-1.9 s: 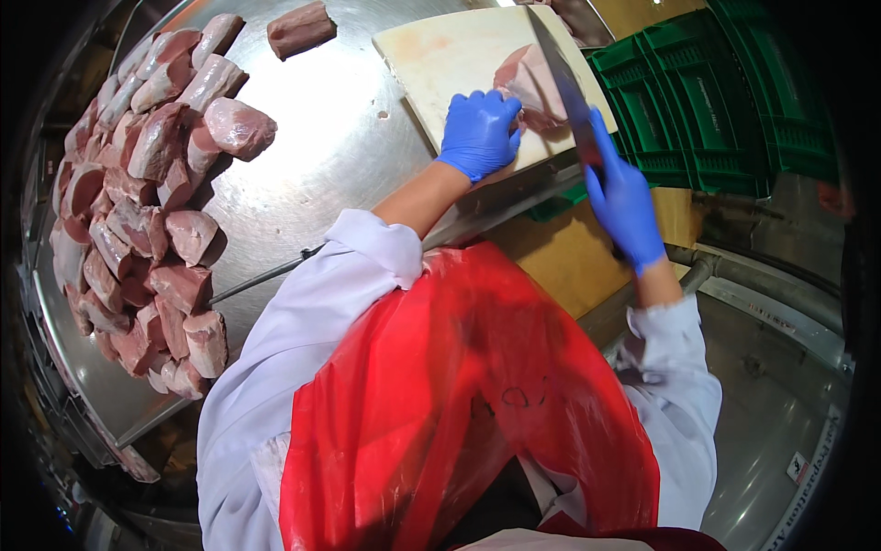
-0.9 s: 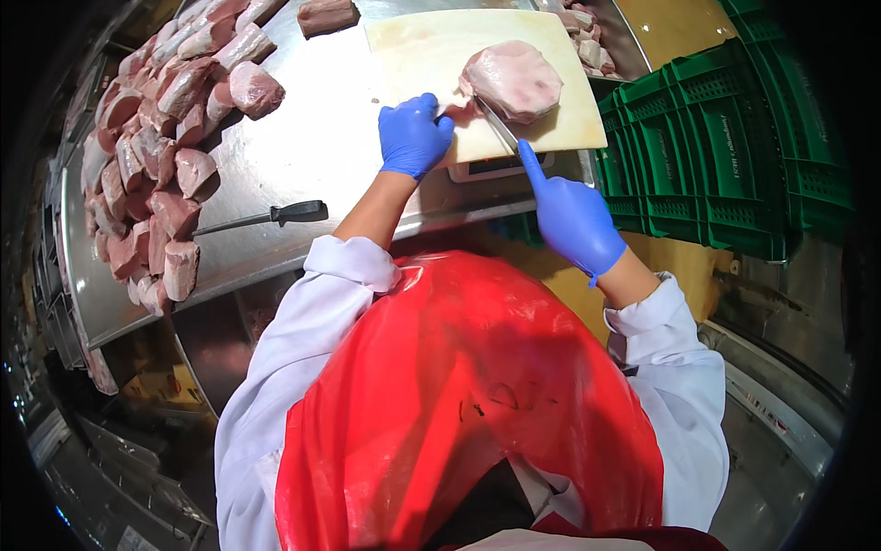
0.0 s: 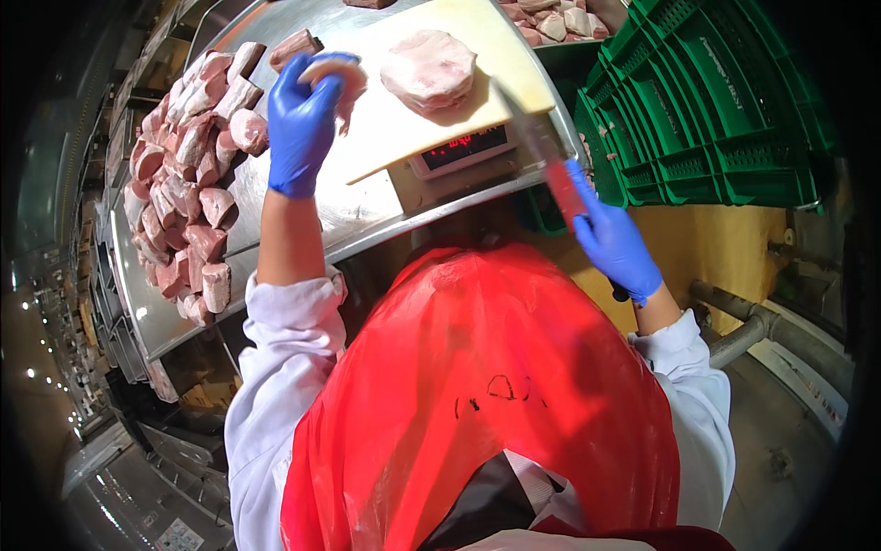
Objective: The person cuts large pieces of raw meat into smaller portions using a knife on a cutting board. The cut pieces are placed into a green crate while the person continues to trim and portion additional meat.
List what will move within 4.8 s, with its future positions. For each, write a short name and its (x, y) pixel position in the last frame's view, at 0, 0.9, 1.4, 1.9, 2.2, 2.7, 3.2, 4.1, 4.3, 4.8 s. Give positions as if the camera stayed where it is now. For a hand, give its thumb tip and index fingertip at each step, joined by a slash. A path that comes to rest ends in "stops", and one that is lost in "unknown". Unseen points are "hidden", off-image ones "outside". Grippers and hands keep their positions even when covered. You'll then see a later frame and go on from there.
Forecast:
large butcher knife: (548, 163) (609, 183) (483, 40) (460, 57) (424, 62) (539, 107) (468, 58) (456, 105) (394, 81) (432, 101)
left hand: (341, 76)/(349, 64) (437, 74)/(388, 53) (353, 92)/(369, 83) (298, 66)/(340, 51) (266, 112)/(295, 90) (391, 99)/(379, 107) (438, 102)/(428, 103) (400, 132)/(395, 124) (405, 131)/(399, 123) (394, 140)/(392, 137)
right hand: (584, 220)/(576, 161) (606, 221)/(628, 177) (487, 63)/(492, 19) (468, 99)/(473, 53) (479, 98)/(445, 58) (585, 151)/(563, 107) (494, 99)/(490, 46) (517, 162)/(484, 114) (455, 126)/(420, 86) (490, 173)/(449, 115)

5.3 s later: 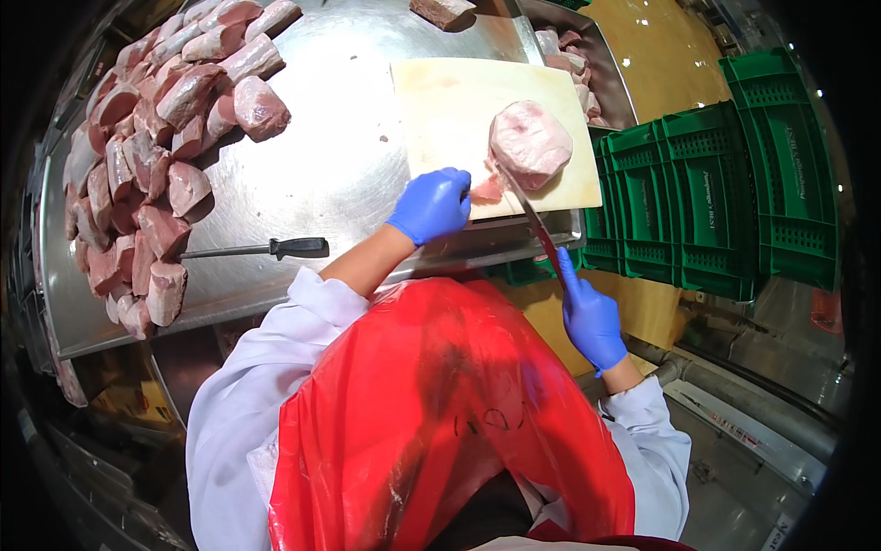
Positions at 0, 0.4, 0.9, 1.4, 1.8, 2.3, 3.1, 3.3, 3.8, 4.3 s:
large butcher knife: (533, 220) (525, 142) (500, 148) (555, 193) (501, 159) (532, 192) (599, 234) (616, 250) (643, 293) (635, 301)
thin strip of meat: (486, 189) (489, 183) (487, 175) (484, 167) (485, 165) (486, 163) hidden hidden hidden hidden
left hand: (471, 200)/(464, 186) (485, 153)/(480, 154) (486, 178)/(485, 174) (474, 167)/(471, 165) (478, 168)/(475, 168) (472, 169)/(470, 169) (472, 164)/(463, 150) (487, 180)/(481, 176) (726, 178)/(720, 172) (592, 87)/(579, 54)
right hand: (572, 295)/(565, 245) (542, 209)/(548, 156) (539, 209)/(523, 159) (583, 259)/(578, 210) (555, 218)/(529, 174) (582, 241)/(551, 201) (609, 277)/(618, 244) (610, 291)/(631, 261) (626, 315)/(651, 298) (621, 322)/(643, 306)

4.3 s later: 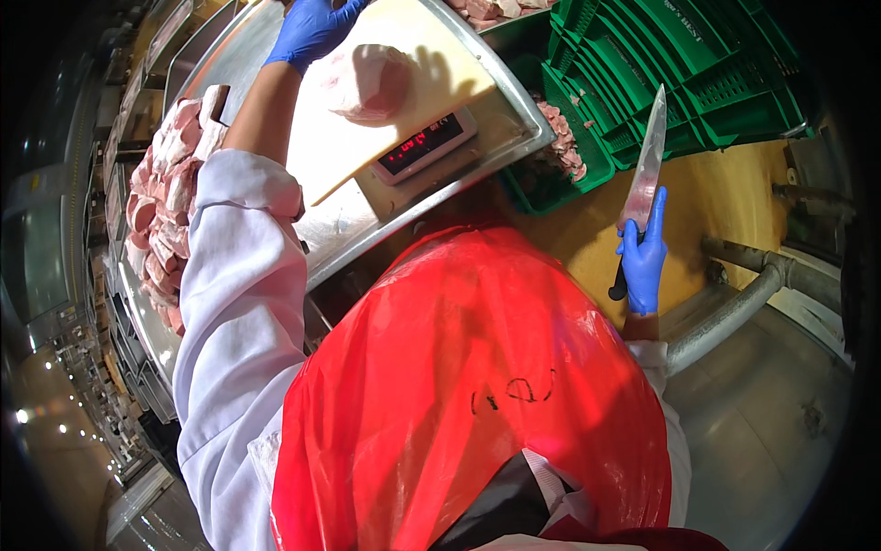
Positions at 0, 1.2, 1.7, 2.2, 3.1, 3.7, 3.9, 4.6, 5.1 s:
large butcher knife: (641, 186) (381, 123) (415, 88) (386, 70) (341, 76) (346, 113) (393, 133) (504, 142) (610, 195)
small meat sliver: hidden hidden hidden hidden hidden (360, 113) (354, 120) (230, 95) hidden
left hand: outside (251, 139)/(238, 130) (362, 106)/(350, 110) (359, 111)/(348, 110) (356, 107)/(353, 111) (355, 116)/(356, 121) (343, 125)/(344, 127) (235, 91)/(233, 87) (448, 45)/(412, 19)
right hand: (630, 221)/(659, 189) (446, 159)/(397, 125) (457, 138)/(434, 87) (412, 109)/(402, 49) (382, 115)/(357, 65) (413, 146)/(360, 111) (474, 175)/(417, 135) (542, 207)/(527, 147) (599, 238)/(632, 199)

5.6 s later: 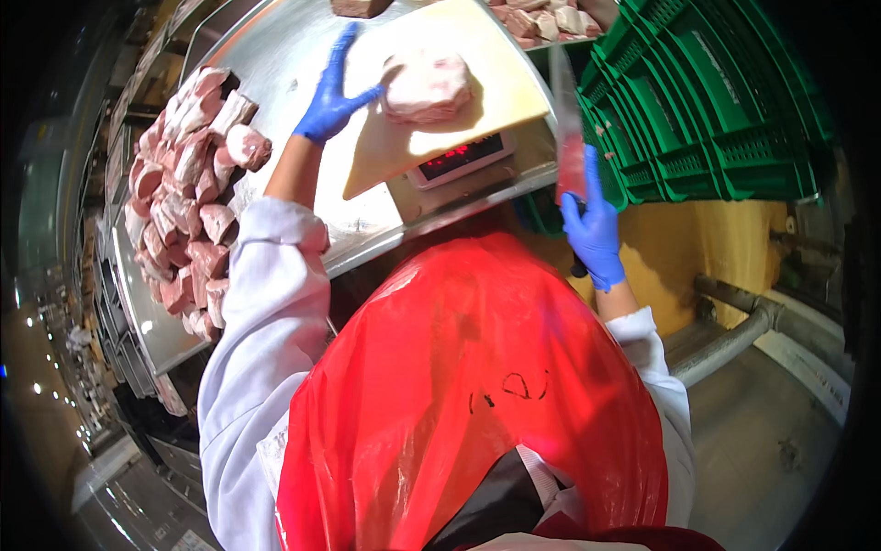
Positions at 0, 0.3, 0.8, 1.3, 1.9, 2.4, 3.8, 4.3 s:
large butcher knife: (569, 145) (392, 92) (468, 163) (407, 87) (470, 136) (431, 135) (607, 196) (531, 156)
left hand: (376, 87)/(357, 36) (286, 110)/(272, 93) (343, 110)/(330, 107) (396, 116)/(394, 121) (392, 120)/(376, 114) (394, 124)/(390, 127) (456, 5)/outside (225, 146)/(196, 146)
right hand: (568, 196)/(588, 150) (443, 132)/(410, 89) (531, 221)/(497, 177) (454, 143)/(429, 94) (522, 197)/(489, 145) (499, 175)/(449, 139) (593, 243)/(620, 203) (526, 220)/(551, 169)

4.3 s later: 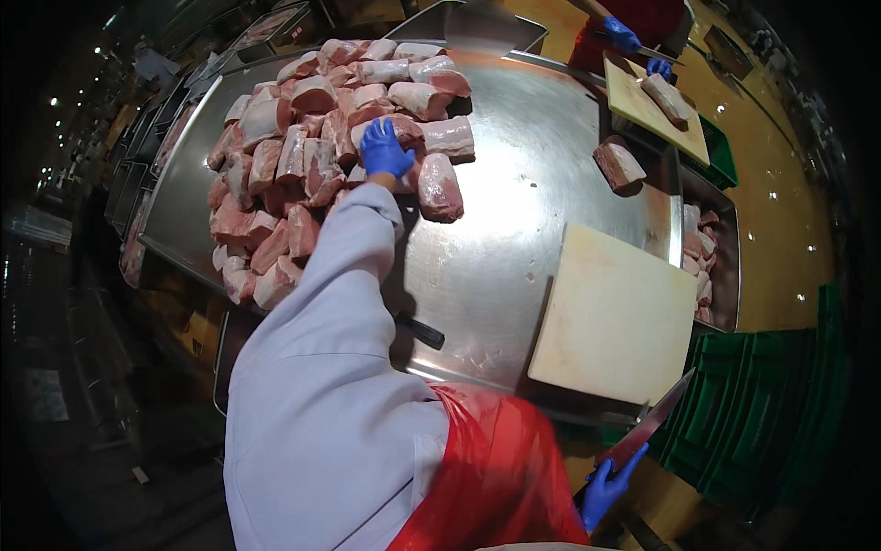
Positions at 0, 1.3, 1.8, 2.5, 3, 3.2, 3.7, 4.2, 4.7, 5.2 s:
large butcher knife: (641, 431) (649, 431) (659, 465) (682, 446) (669, 384) (662, 363) (643, 337) (615, 415) (652, 368) (670, 361)
oblong pork loin piece: (385, 131) (613, 281) (638, 372) (642, 357) (635, 350) stops
left hand: (416, 156)/(392, 125) (590, 274)/(586, 220) (596, 344)/(655, 345) (620, 335)/(644, 269) (599, 283)/(593, 237) (594, 282)/(589, 244) (564, 259)/(564, 239) (596, 319)/(587, 300) (596, 329)/(578, 317) (612, 337)/(590, 327)
right hand: (608, 465)/(645, 447) (616, 466)/(653, 449) (627, 491)/(658, 479) (651, 466)/(668, 456) (642, 406)/(665, 388) (638, 389)/(663, 367) (628, 373)/(657, 343) (617, 454)/(634, 427) (635, 399)/(673, 375) (650, 383)/(688, 356)

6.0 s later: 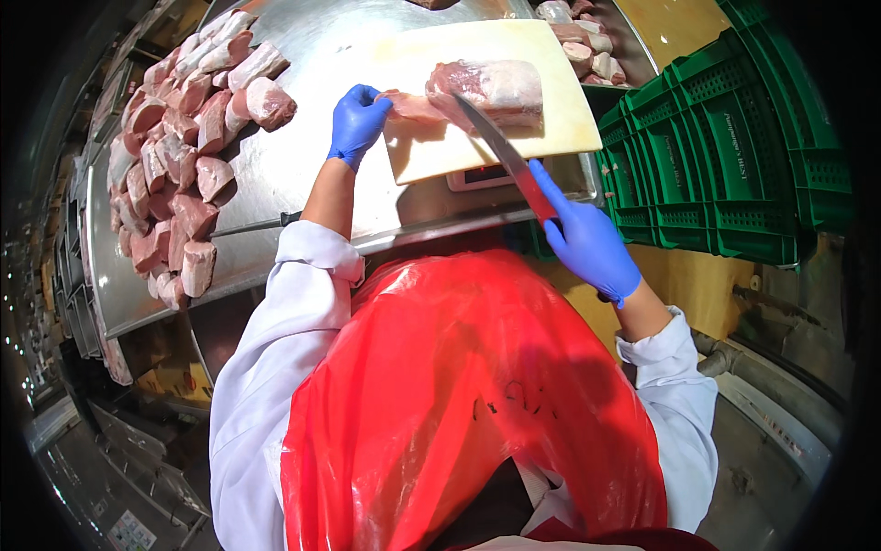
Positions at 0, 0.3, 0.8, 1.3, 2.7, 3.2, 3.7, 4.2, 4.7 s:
large butcher knife: (515, 165) (463, 69) (492, 202) (471, 59) (450, 86) (507, 198) (593, 187) (561, 121) (522, 133)
flat slice of lean meat: (413, 107) (424, 119) (439, 138) (450, 130) (439, 137) (425, 123) (268, 144) (198, 349) hidden
left hand: (387, 101)/(383, 104) (405, 100)/(400, 97) (455, 84)/(438, 81) (440, 98)/(434, 98) (437, 100)/(439, 93) (417, 99)/(414, 80) (271, 142)/(275, 134) (179, 337)/(190, 348) (240, 227)/(221, 232)
right hand: (554, 218)/(536, 157) (475, 121)/(482, 65) (498, 275)/(511, 213) (464, 70)/(495, 41) (458, 145)/(471, 98) (540, 277)/(523, 215) (585, 233)/(608, 192) (564, 153)/(571, 106) (579, 154)/(543, 130)

